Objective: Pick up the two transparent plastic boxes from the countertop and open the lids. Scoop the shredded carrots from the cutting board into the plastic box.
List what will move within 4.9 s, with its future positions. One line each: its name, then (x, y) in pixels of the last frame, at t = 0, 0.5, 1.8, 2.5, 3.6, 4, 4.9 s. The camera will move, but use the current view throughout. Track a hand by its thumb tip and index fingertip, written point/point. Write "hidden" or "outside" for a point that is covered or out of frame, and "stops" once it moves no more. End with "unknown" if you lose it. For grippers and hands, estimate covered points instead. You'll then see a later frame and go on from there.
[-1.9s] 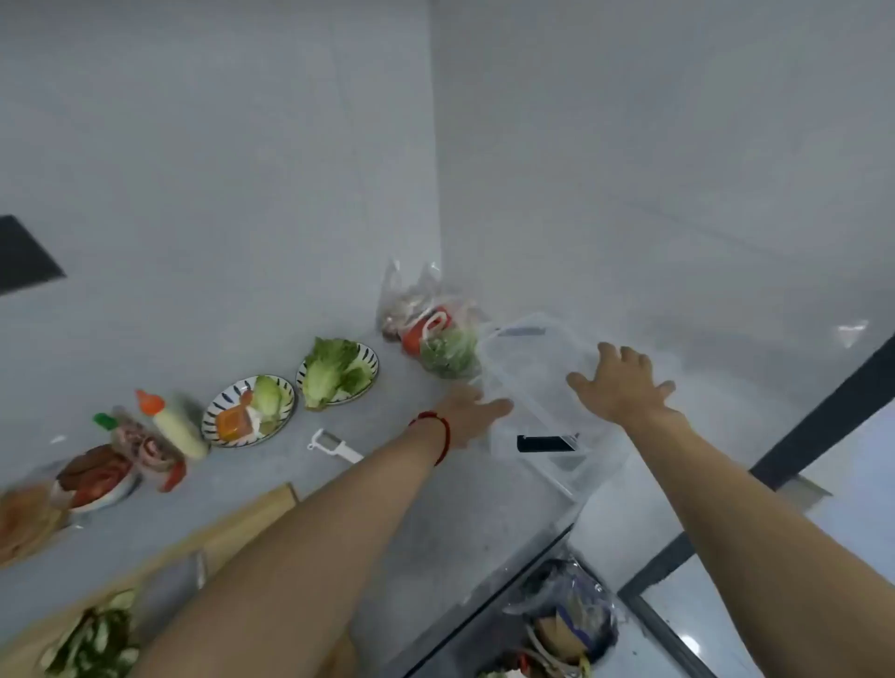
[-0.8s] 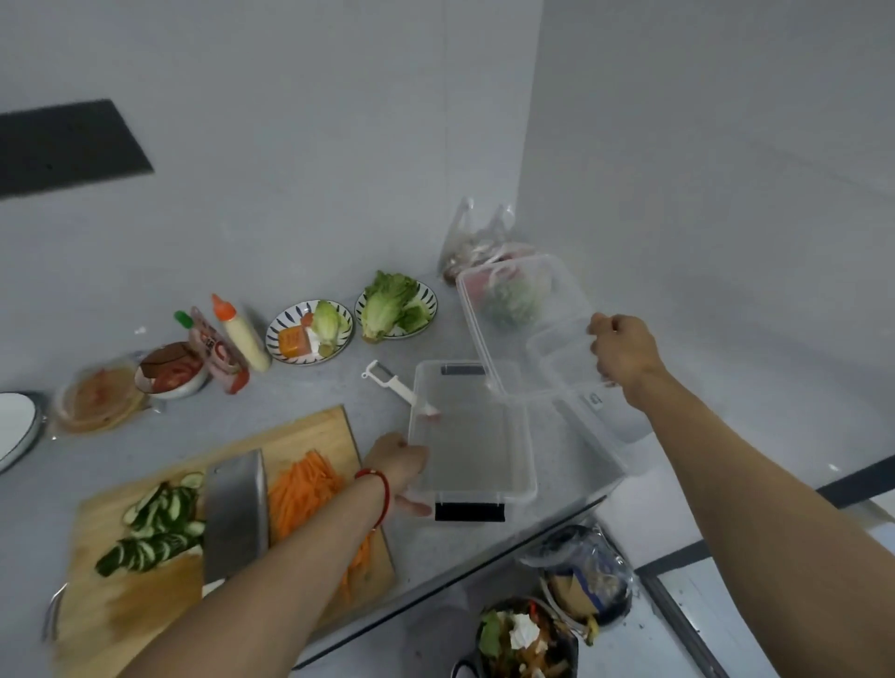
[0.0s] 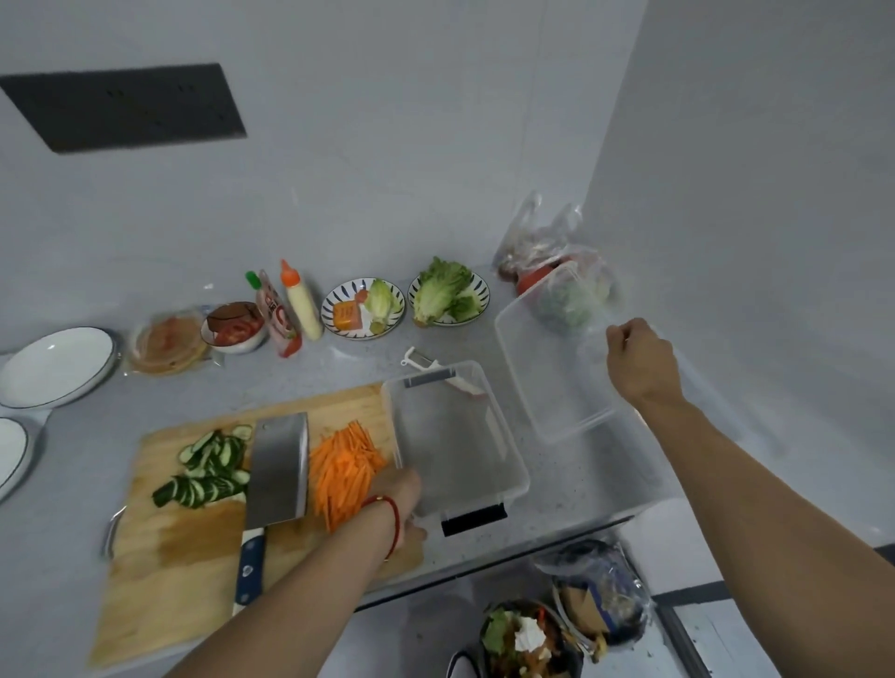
clear lid with white label: (562, 356) (539, 402) (535, 368) (528, 421) stops
plain clear plastic lid: (562, 361) (542, 404) (567, 443) hidden hidden hidden hidden
cleaver with blue handle: (277, 471) (277, 471) (277, 471) (277, 471) (248, 459) (233, 461) (347, 496)
shredded carrots: (345, 471) (345, 471) (345, 471) (345, 471) (345, 471) (345, 471) (348, 499)
sliced cucumbers: (206, 470) (206, 470) (206, 470) (206, 470) (213, 471) (224, 474) (202, 472)
left hand: (410, 481)/(407, 480) (423, 453)/(385, 441) (451, 415)/(465, 402) (397, 428)/(412, 413) (222, 504)/(216, 435) (236, 504)/(250, 424) (352, 501)/(354, 425)
right hand: (615, 325)/(623, 343) (588, 414)/(593, 403) (574, 348)/(570, 318) (517, 383)/(511, 369) (245, 534)/(274, 501) (249, 519)/(262, 492) (354, 550)/(375, 530)

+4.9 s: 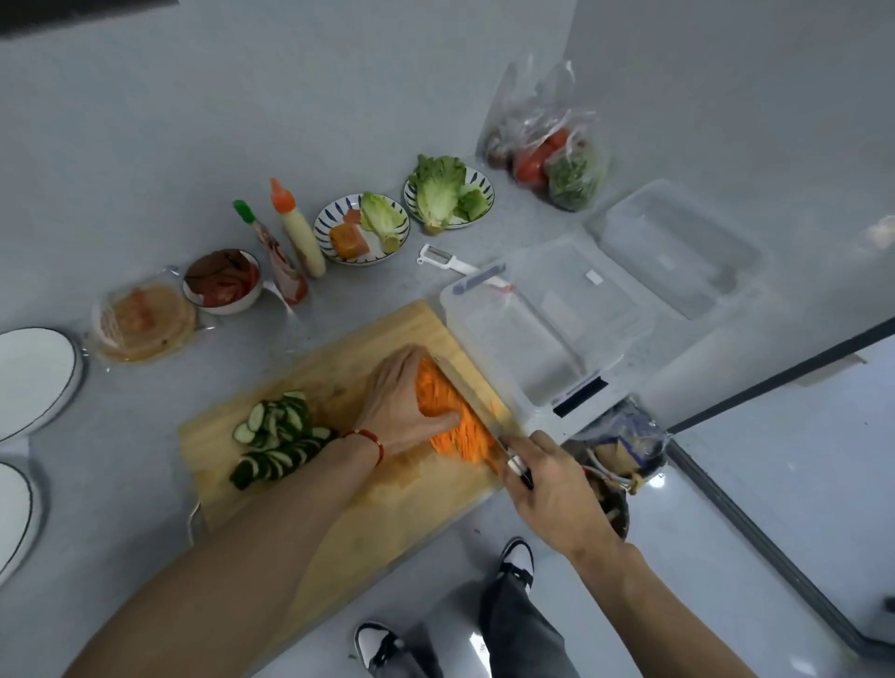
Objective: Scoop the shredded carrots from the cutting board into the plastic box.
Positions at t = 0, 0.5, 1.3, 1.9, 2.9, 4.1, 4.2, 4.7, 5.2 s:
cleaver with blue handle: (473, 405) (498, 423) (507, 442) (496, 487) (443, 433) (581, 300) (581, 297) (571, 301) (575, 287)
shredded carrots: (450, 415) (451, 410) (434, 400) (432, 396) (409, 392) (548, 275) (542, 288) (527, 299) (527, 299)
left hand: (459, 414)/(421, 346) (485, 467)/(455, 381) (465, 453)/(446, 372) (467, 430)/(459, 382) (448, 407)/(445, 388) (532, 288)/(528, 279) (515, 292)/(516, 283) (546, 345)/(546, 274) (548, 359)/(559, 291)
right hand: (496, 452)/(498, 431) (514, 513)/(516, 475) (519, 516)/(515, 538) (501, 559)/(489, 583) (445, 498)/(434, 528) (605, 329)/(606, 360) (611, 323)/(615, 356) (598, 323)/(604, 359) (603, 311)/(598, 346)

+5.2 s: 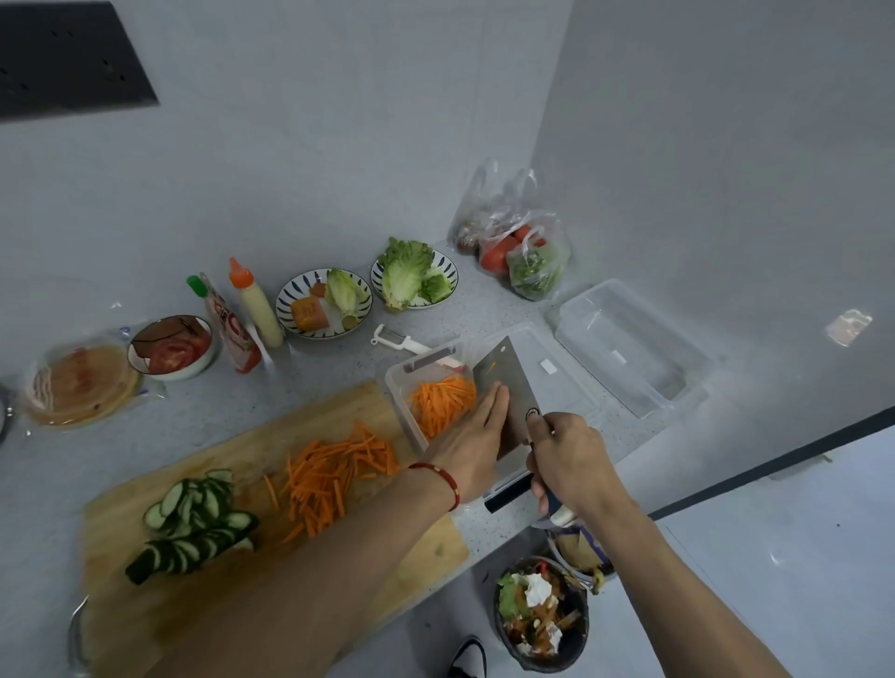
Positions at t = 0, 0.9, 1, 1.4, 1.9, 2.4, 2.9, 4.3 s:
cleaver with blue handle: (508, 391) (513, 398) (518, 394) (514, 388) (440, 429) (387, 455) (381, 494) (361, 528)
shredded carrots: (442, 403) (442, 403) (442, 403) (442, 403) (442, 403) (342, 464) (322, 471) (347, 494)
left hand: (487, 457)/(501, 388) (471, 431)/(482, 391) (460, 432)/(465, 441) (472, 443)/(475, 435) (397, 436)/(406, 428) (318, 490)/(307, 453) (312, 473)/(286, 450) (371, 490)/(353, 454)
right hand: (535, 417)/(530, 452) (546, 420)/(549, 458) (552, 419)/(551, 455) (546, 411)/(540, 444) (478, 495)/(472, 504) (409, 531)/(428, 526) (394, 542)/(403, 544) (354, 597)/(342, 609)

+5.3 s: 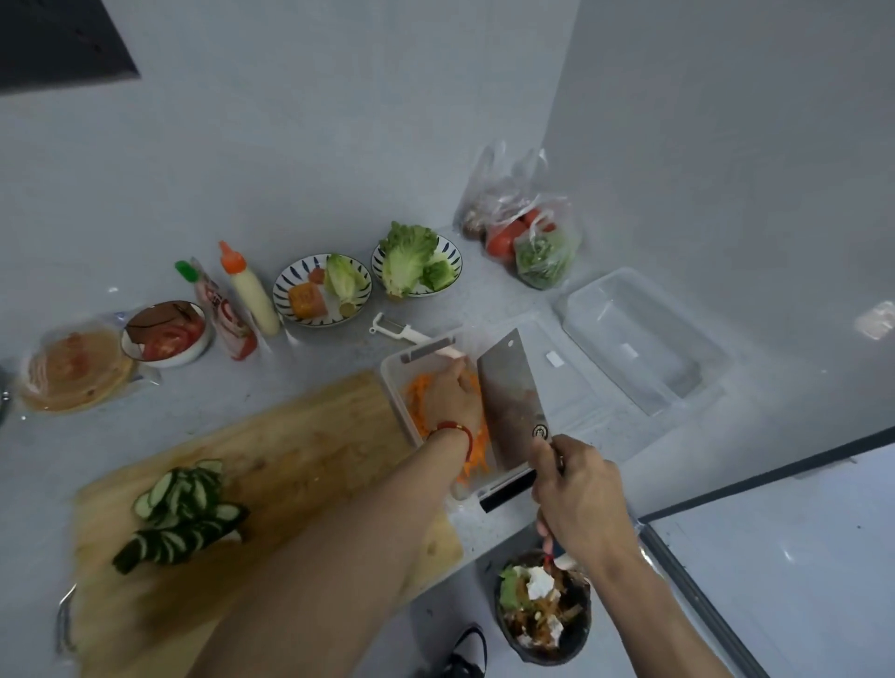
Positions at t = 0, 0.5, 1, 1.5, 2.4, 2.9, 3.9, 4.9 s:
cleaver with blue handle: (512, 396) (479, 390) (370, 457) (360, 446) (370, 519) (326, 534) (387, 472) (345, 403)
left hand: (461, 370)/(470, 358) (414, 373)/(434, 347) (293, 454)/(317, 416) (293, 473)/(295, 408) (275, 476)/(304, 428) (294, 461)/(313, 443) (377, 404)/(384, 396) (233, 361)/(242, 348)
right hand: (537, 435)/(536, 475) (511, 444)/(511, 478) (404, 509)/(413, 524) (374, 518)/(389, 497) (391, 583)/(384, 619) (320, 606)/(304, 634) (392, 545)/(381, 591) (382, 486)/(399, 477)

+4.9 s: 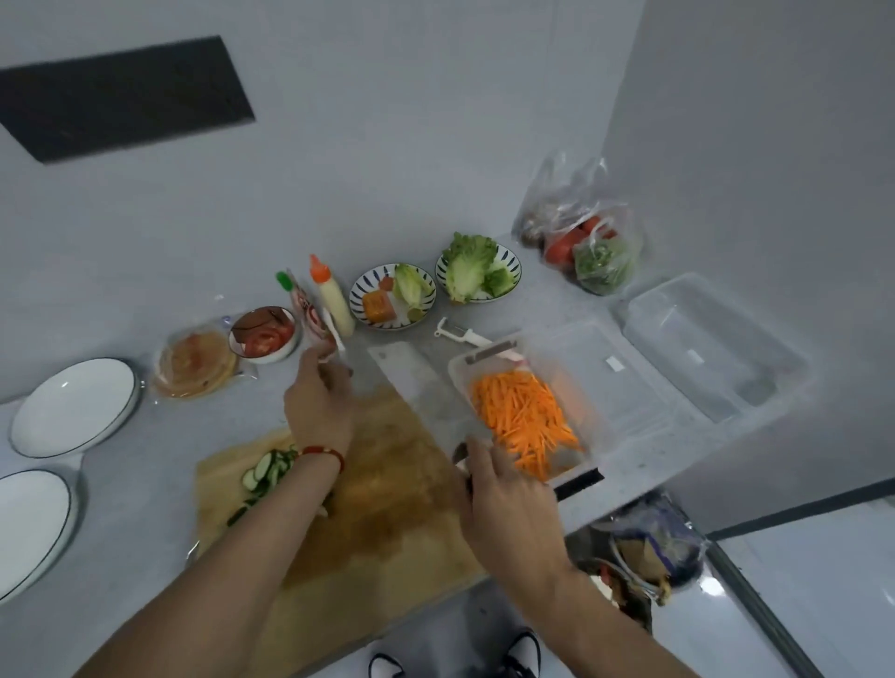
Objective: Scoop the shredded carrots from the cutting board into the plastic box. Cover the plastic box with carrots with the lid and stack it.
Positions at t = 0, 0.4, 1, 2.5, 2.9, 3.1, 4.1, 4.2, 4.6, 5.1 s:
clear lid with white label: (610, 383) (610, 383) (610, 383) (564, 335) (533, 409) (534, 414) stops
cleaver with blue handle: (422, 397) (414, 453) stops
left hand: (329, 358)/(334, 347) (381, 417)/(390, 397) (515, 341)/(530, 337) (546, 310)/(530, 298) (468, 344)/(465, 346) (464, 349)/(460, 354) (501, 338)/(487, 353) (501, 338)/(484, 345) (503, 335)/(486, 342) (505, 336)/(494, 353)
right hand: (456, 471)/(470, 465) (423, 541)/(435, 504) (663, 404)/(663, 395) (634, 361)/(635, 354) (600, 438)/(609, 421) (601, 441)/(618, 422) (582, 461)/(581, 476) (581, 469)/(585, 477) (576, 464)/(587, 470) (641, 426)/(643, 457)

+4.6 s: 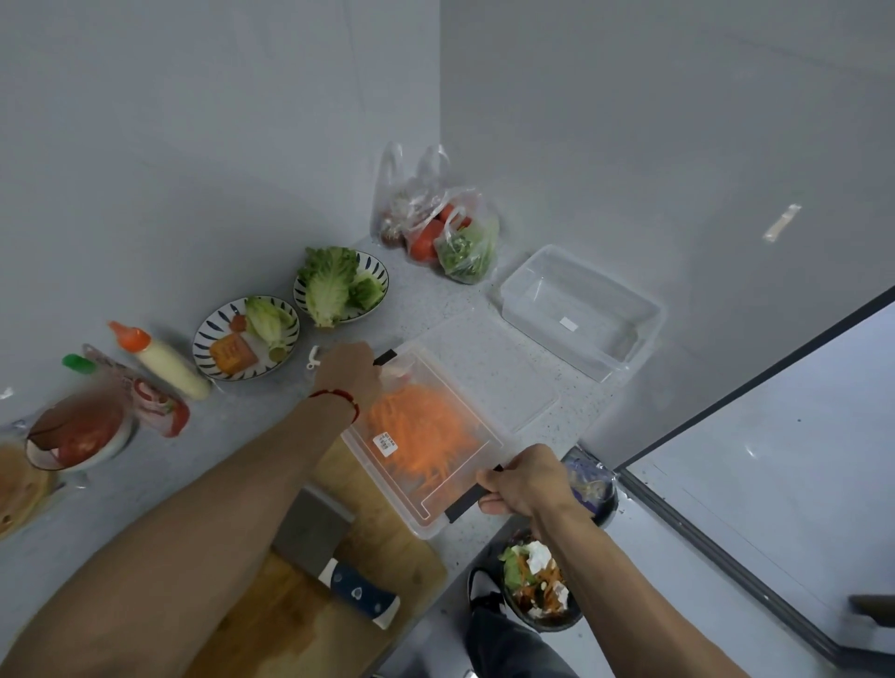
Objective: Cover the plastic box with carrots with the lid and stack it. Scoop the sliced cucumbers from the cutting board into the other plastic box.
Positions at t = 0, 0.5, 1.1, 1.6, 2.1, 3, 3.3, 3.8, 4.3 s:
clear plastic box with black latches: (422, 439) (428, 439) (456, 383) (562, 313) stops
plain clear plastic box: (580, 313) (580, 313) (579, 297) (630, 196) (621, 239) (429, 445) (428, 446) (437, 444) (437, 444)
clear lid with white label: (424, 435) (429, 434) (460, 373) (571, 303) (567, 292) stops
cleaver with blue handle: (312, 530) (312, 530) (312, 530) (312, 530) (312, 530) (312, 530) (312, 530) (285, 517) (280, 538)
shredded carrots: (420, 431) (425, 432) (454, 383) (548, 321) (556, 318) stops
sliced cucumbers: (132, 625) (132, 625) (132, 625) (132, 625) (132, 625) (132, 625) (132, 625) (132, 625) outside
left hand: (375, 359)/(359, 370) (378, 359)/(371, 380) (411, 300)/(397, 325) (522, 254)/(507, 268) (513, 231)/(512, 249) (358, 388)/(356, 391) (347, 402)/(356, 386) (150, 561)/(163, 537) (200, 651)/(164, 555)
right hand: (478, 476)/(487, 480) (529, 417)/(537, 446) (633, 338)/(634, 342) (723, 257)/(718, 263) (712, 293)/(696, 302) (478, 502)/(482, 547) (476, 487)/(492, 539) (314, 592)/(327, 537) (305, 612)/(315, 614)

